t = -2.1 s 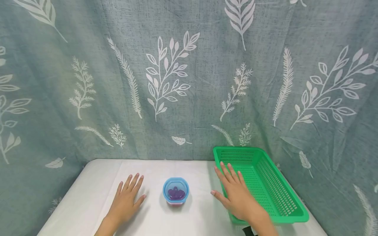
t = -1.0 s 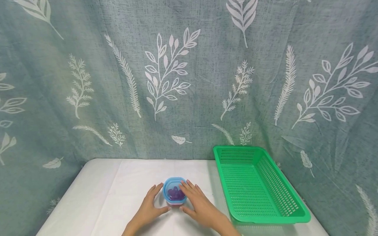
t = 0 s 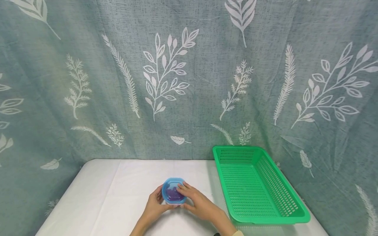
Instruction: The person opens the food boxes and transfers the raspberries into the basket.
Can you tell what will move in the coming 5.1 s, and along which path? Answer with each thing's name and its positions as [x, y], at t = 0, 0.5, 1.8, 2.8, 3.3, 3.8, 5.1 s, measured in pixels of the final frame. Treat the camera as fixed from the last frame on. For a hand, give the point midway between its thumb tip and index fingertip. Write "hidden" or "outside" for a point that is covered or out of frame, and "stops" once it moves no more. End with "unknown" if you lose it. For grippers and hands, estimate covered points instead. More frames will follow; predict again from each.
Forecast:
blue plastic lid: [174, 191] [175, 191] [174, 187] [174, 185] [176, 185] [178, 176] [181, 166]
right hand: [184, 194] [184, 195] [182, 189] [183, 183] [184, 182] [186, 175] [189, 163]

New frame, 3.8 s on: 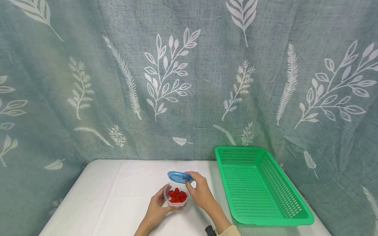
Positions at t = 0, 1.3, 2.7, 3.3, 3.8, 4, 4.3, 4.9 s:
blue plastic lid: [180, 177] [184, 167] [185, 174] [184, 176] stops
right hand: [188, 176] [191, 164] [195, 169] [195, 172] [194, 170] [194, 170] [191, 167] [188, 169]

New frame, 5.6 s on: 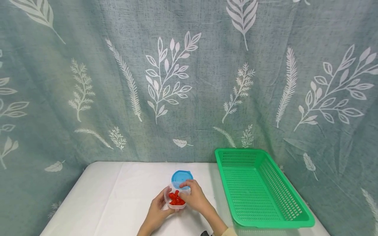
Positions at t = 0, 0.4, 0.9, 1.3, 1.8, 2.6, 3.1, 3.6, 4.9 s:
red raspberry: hidden hidden hidden hidden [176, 195] [177, 192] [178, 189] [175, 190] [195, 190]
right hand: [184, 189] [182, 193] [180, 193] [180, 192] [178, 193] [181, 191] [181, 188] [179, 187] [197, 189]

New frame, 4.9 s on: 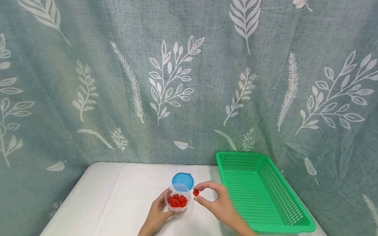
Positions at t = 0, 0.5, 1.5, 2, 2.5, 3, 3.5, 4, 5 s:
red raspberry: [196, 192] [210, 188] [233, 159] [236, 159] [237, 168] [239, 173] [236, 179] stops
right hand: [198, 191] [212, 186] [235, 158] [238, 158] [238, 166] [241, 170] [242, 158] [225, 157] [186, 191]

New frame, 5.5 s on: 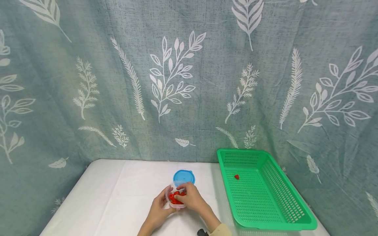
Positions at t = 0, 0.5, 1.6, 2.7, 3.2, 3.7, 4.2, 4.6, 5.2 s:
red raspberry: hidden hidden [177, 193] [177, 184] [179, 181] [179, 182] [181, 185] [189, 184] [221, 176]
right hand: [181, 190] [180, 194] [181, 194] [181, 183] [182, 179] [183, 180] [184, 183] [192, 183] [222, 175]

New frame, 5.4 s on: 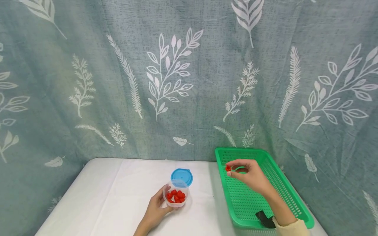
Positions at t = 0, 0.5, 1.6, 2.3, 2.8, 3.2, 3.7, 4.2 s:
red raspberry: [228, 168] [241, 161] [246, 161] [245, 168] [240, 173] stops
right hand: [229, 168] [242, 161] [247, 160] [247, 166] [240, 154] [225, 151] [202, 167] [188, 178]

